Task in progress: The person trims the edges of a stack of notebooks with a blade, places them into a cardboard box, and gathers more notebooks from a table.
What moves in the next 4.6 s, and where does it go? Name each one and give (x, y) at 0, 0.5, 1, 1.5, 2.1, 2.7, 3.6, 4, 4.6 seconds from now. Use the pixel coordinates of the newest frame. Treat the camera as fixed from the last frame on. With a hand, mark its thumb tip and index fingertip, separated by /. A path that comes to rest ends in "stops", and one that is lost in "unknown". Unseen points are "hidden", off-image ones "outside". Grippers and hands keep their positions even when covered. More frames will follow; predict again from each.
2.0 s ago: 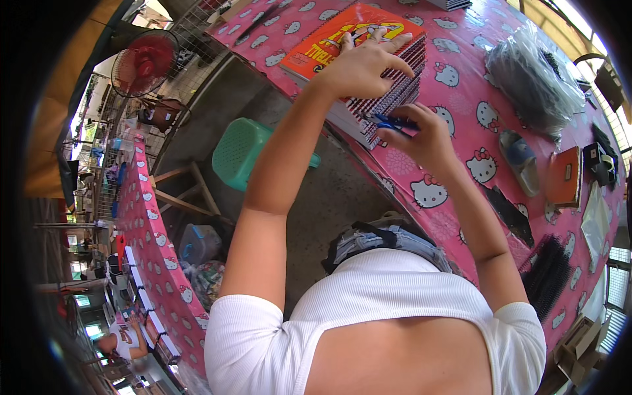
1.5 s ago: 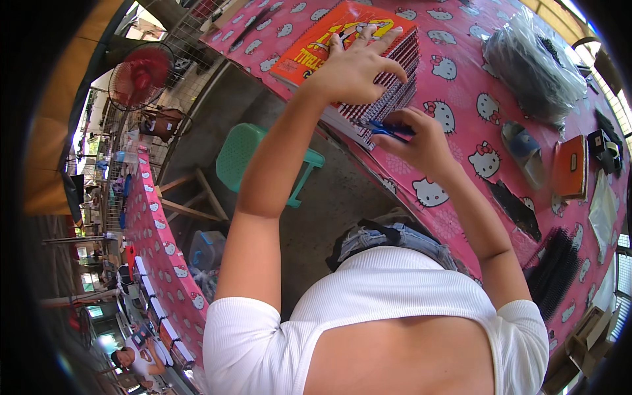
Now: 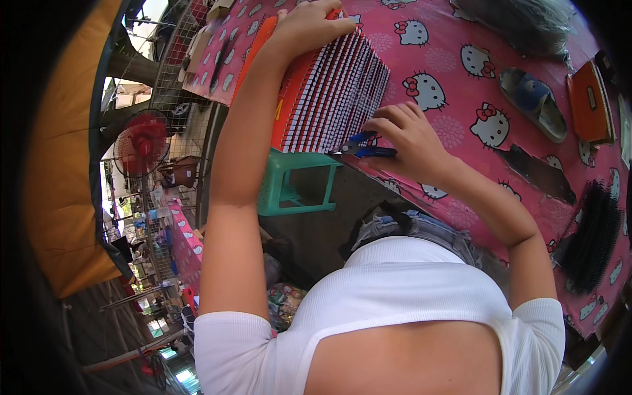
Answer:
blue-handled cutting pliers: (363, 146) (363, 148) (363, 160) (361, 146) (357, 157) (367, 145) (371, 157) (375, 145) (377, 145)
right hand: (364, 159)/(369, 125) (366, 161)/(368, 129) (359, 152)/(369, 151) (367, 157)/(367, 127) (366, 163)/(367, 142) (371, 154)/(374, 131) (368, 151)/(382, 149) (371, 159)/(377, 138) (376, 159)/(379, 140)

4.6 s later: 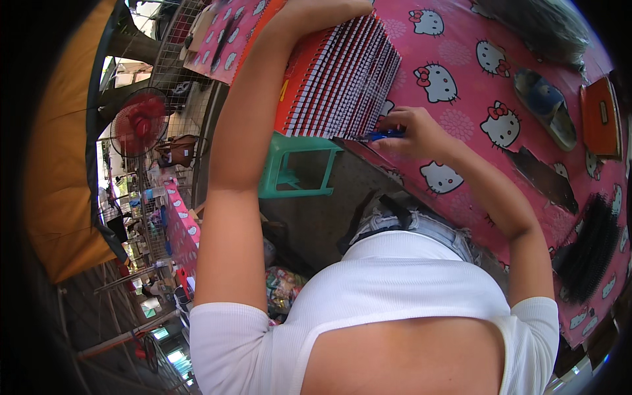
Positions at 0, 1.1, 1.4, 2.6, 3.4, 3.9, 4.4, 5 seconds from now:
stack of orange spiral notebooks: (332, 71) (333, 71) (329, 73) (330, 72) (330, 74) (330, 73) (329, 73) (300, 75)
blue-handled cutting pliers: (382, 134) (386, 132) (383, 135) (385, 139) (386, 134) (388, 150) (375, 141) (377, 145)
left hand: (365, 6)/(349, 4) (369, 4)/(351, 3) (367, 5)/(348, 4) (370, 5)/(349, 5) (370, 4)/(347, 5) (366, 6)/(352, 5) outside outside
right hand: (380, 149)/(384, 130) (384, 145)/(392, 127) (386, 143)/(393, 124) (389, 148)/(399, 130) (395, 143)/(400, 118) (384, 138)/(407, 138) (394, 147)/(392, 118) (393, 146)/(400, 125)

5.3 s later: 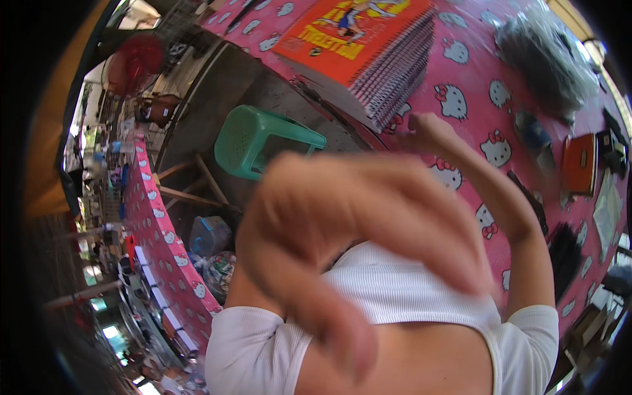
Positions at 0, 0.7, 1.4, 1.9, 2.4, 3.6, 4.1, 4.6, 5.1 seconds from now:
stack of orange spiral notebooks: (360, 54) (360, 54) (360, 54) (371, 51) (406, 43) (393, 43) (392, 36) stops
blue-handled cutting pliers: hidden hidden hidden (490, 155) (490, 155) (490, 155) (490, 155) (490, 155) (500, 121)
left hand: (353, 357)/(407, 306) outside (222, 76)/(231, 64) (322, 70)/(330, 65) (363, 94)/(383, 89) (317, 86)/(329, 80) (301, 46)/(337, 40) (310, 46)/(309, 41) (413, 76)/(398, 68)
right hand: (400, 137)/(416, 128) (464, 139)/(476, 127) (456, 83)/(443, 94) (425, 65)/(397, 63) (467, 21)/(441, 23) (501, 50)/(496, 46) (450, 62)/(465, 40) (478, 124)/(508, 104) (489, 129)/(490, 122)

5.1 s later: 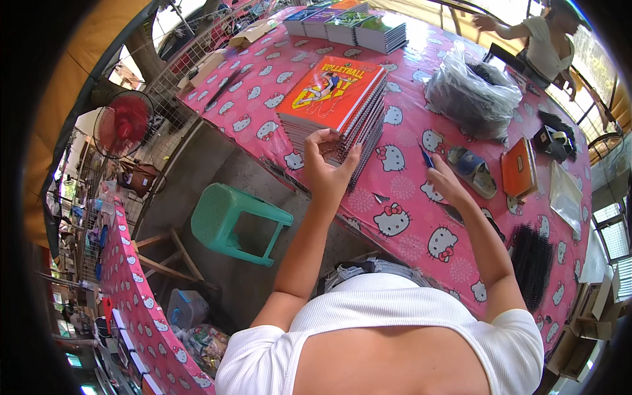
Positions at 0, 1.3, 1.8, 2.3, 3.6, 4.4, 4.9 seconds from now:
blue-handled cutting pliers: (429, 160) (367, 138) (368, 144) (372, 150) (379, 160) (378, 166) (374, 164)
left hand: (348, 141)/(337, 138) (338, 143)/(330, 143) (338, 143)/(325, 141) (342, 148)/(327, 142) (343, 157)/(331, 152) (346, 165)/(334, 158) (348, 168)/(336, 161)
right hand: (421, 170)/(424, 165) (369, 155)/(393, 141) (367, 160)/(393, 148) (369, 160)/(396, 151) (371, 168)/(393, 157) (373, 173)/(391, 161) (370, 173)/(387, 157)

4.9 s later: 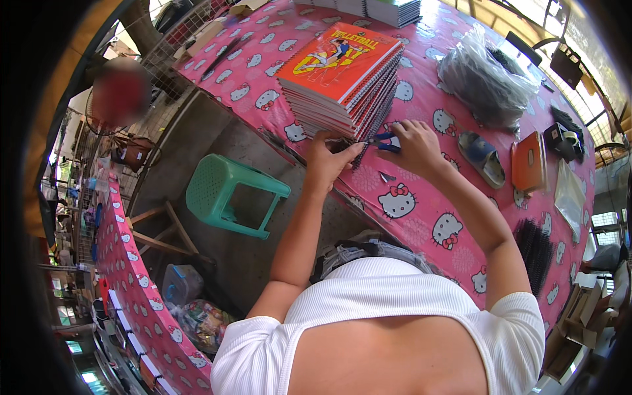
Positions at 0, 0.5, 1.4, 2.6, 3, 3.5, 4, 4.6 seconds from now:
blue-handled cutting pliers: (383, 141) (377, 148) (376, 151) (377, 154) (375, 153) (375, 153) (383, 156) (375, 158)
bunch of black spiral coil offcuts: (337, 146) (338, 148) (336, 154) (337, 158) stops
left hand: (354, 143)/(341, 136) (355, 148)/(346, 142) (355, 156)/(347, 148) (355, 160)/(347, 151) stops
right hand: (378, 150)/(397, 135) (375, 160)/(395, 149) (373, 164)/(391, 151) (373, 164)/(391, 151) (374, 168)/(388, 146) (375, 167)/(387, 145) (375, 162)/(396, 149) (371, 165)/(391, 155)

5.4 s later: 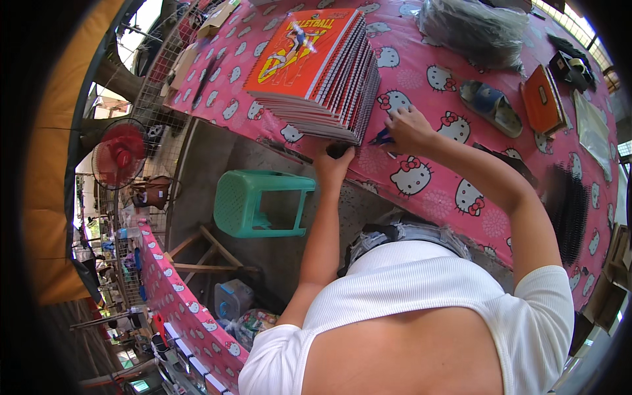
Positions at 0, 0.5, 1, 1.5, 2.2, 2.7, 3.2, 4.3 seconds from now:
blue-handled cutting pliers: (381, 138) (412, 134) (451, 140) (451, 140) (451, 140) (447, 135) (353, 105) (366, 111)
bunch of black spiral coil offcuts: (337, 150) (355, 153) (407, 125) (467, 97) hidden hidden hidden hidden
left hand: (353, 149)/(340, 144) (370, 155)/(355, 143) (394, 164)/(389, 140) (315, 140)/(314, 112) (298, 149)/(294, 126) (360, 60)/(359, 52) (360, 70)/(356, 64) (361, 74)/(347, 67)
right hand: (378, 145)/(393, 125) (413, 147)/(426, 124) (405, 179)/(404, 147) (456, 90)/(460, 90) (468, 28)/(468, 20) (445, 148)/(446, 129) (355, 113)/(354, 98) (358, 104)/(364, 106)

